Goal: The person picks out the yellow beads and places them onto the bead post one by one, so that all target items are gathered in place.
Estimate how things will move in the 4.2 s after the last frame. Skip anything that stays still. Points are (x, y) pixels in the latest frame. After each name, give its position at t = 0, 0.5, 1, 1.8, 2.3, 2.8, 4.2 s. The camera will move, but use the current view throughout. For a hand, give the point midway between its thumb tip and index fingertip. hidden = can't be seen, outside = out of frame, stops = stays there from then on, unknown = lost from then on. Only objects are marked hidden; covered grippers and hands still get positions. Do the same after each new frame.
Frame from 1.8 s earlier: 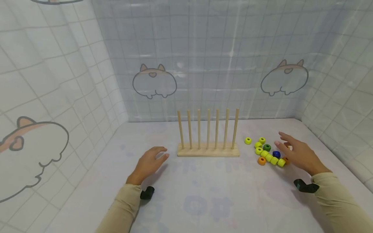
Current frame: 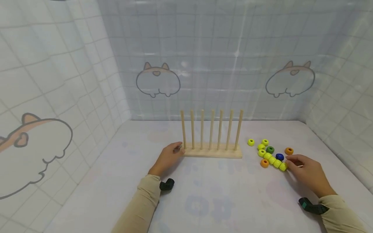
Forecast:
yellow bead: (283, 167) (283, 167) (283, 167) (283, 166) (284, 165) (285, 163) (288, 158)

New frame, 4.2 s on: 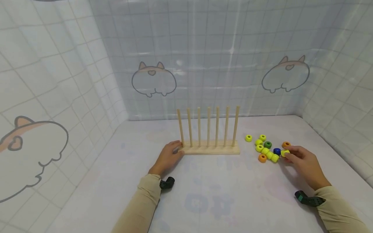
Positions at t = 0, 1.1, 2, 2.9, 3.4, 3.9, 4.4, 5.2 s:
yellow bead: (285, 153) (276, 146) (264, 138) (260, 131) (259, 126) (256, 122) (254, 118) (249, 114)
right hand: (282, 152) (272, 144) (261, 136) (255, 129) (254, 125) (251, 120) (250, 116) (246, 111)

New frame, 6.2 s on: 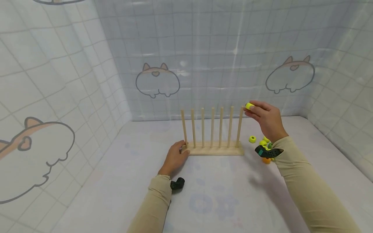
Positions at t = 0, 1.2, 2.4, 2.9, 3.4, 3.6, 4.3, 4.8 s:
yellow bead: (249, 106) (245, 103) (244, 103) (242, 104) (242, 105) (242, 105) (241, 107) (241, 108)
right hand: (245, 104) (241, 101) (239, 101) stops

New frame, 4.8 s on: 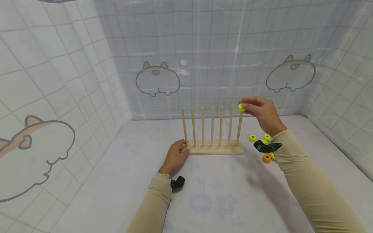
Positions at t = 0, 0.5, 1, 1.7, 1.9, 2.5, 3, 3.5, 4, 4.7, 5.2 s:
yellow bead: (241, 107) (237, 144) stops
right hand: (238, 102) (239, 103) (246, 110) (253, 123) (254, 125) (265, 131) (273, 139) (279, 143) (279, 148) (278, 153) (277, 155)

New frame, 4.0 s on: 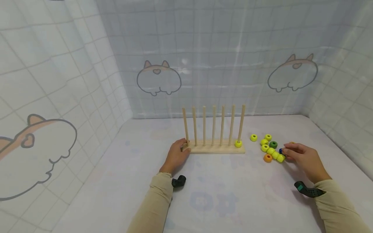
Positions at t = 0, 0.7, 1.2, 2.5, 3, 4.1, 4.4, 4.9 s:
right hand: (280, 148) (280, 153) (278, 155) (276, 159) (277, 158) (277, 153) stops

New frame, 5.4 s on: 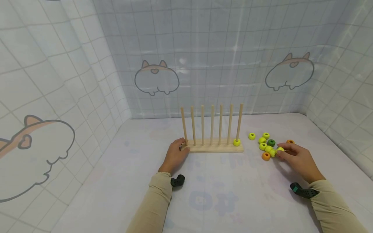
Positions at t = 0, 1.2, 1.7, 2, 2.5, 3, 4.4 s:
yellow bead: (280, 151) (271, 139) (261, 131) (257, 127) (257, 122) (255, 121) (254, 114)
right hand: (274, 149) (267, 139) (257, 131) (253, 125) (252, 121) (249, 120) (250, 111)

